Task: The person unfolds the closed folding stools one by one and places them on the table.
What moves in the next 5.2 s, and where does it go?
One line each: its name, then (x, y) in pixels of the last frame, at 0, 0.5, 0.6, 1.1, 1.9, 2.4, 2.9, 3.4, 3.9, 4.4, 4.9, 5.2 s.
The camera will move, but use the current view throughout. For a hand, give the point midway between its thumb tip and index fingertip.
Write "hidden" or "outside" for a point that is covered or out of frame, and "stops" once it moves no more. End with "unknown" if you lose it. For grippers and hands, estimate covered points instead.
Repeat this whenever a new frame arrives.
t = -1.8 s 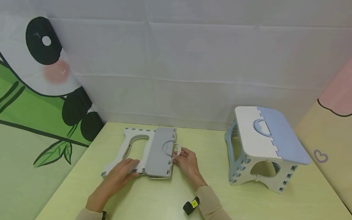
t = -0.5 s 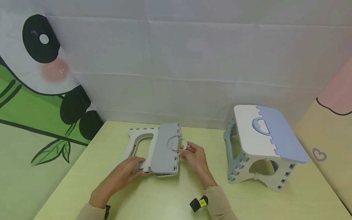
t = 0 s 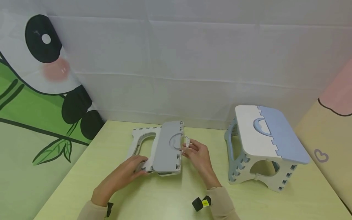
grey and white folding stool: (162, 148) (165, 146) (165, 146) (168, 145) (171, 145) (173, 144) (175, 143) (177, 142) (179, 141) stops
left hand: (143, 166) (146, 166) (147, 166) (149, 167) (152, 167) (154, 168) (156, 167) (160, 166) (163, 166) (165, 166) stops
right hand: (180, 143) (184, 139) (184, 139) (186, 138) (189, 136) (190, 133) (191, 131) (194, 129) (195, 127) (195, 125) (196, 123) (196, 122)

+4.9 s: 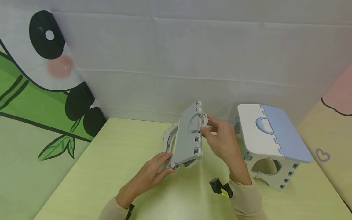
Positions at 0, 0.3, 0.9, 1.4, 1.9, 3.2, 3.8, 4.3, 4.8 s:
left hand: (170, 163) (171, 163) (172, 163) (172, 163) (173, 163) (177, 161) stops
right hand: (200, 121) (199, 120) (199, 118) (197, 116) (195, 115) (191, 112) (189, 112) (187, 113) (184, 114)

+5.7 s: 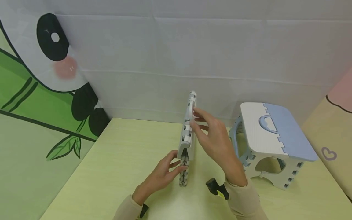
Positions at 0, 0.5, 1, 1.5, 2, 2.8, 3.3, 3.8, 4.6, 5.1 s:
right hand: (187, 117) (191, 127) (192, 135) (192, 141) (191, 146) (189, 153) (186, 158) (183, 161) (181, 164) (180, 162)

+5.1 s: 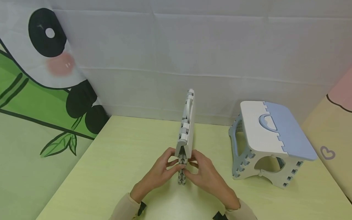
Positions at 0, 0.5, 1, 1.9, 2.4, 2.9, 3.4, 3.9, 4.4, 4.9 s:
left hand: (179, 159) (178, 159) (178, 159) (178, 159) (176, 158) (174, 157) (172, 157) (170, 156) (168, 155) (167, 155)
right hand: (179, 161) (179, 160) (179, 159) (182, 161) (184, 160) (186, 161) (189, 160) (190, 160) stops

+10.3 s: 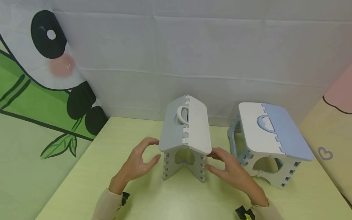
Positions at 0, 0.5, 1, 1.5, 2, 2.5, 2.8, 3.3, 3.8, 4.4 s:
left hand: (156, 149) (153, 144) (153, 141) (158, 139) (164, 141) (168, 143) (169, 144) stops
right hand: (200, 158) (203, 153) (209, 146) (210, 142) (205, 143) (200, 146) (199, 147) (196, 148) stops

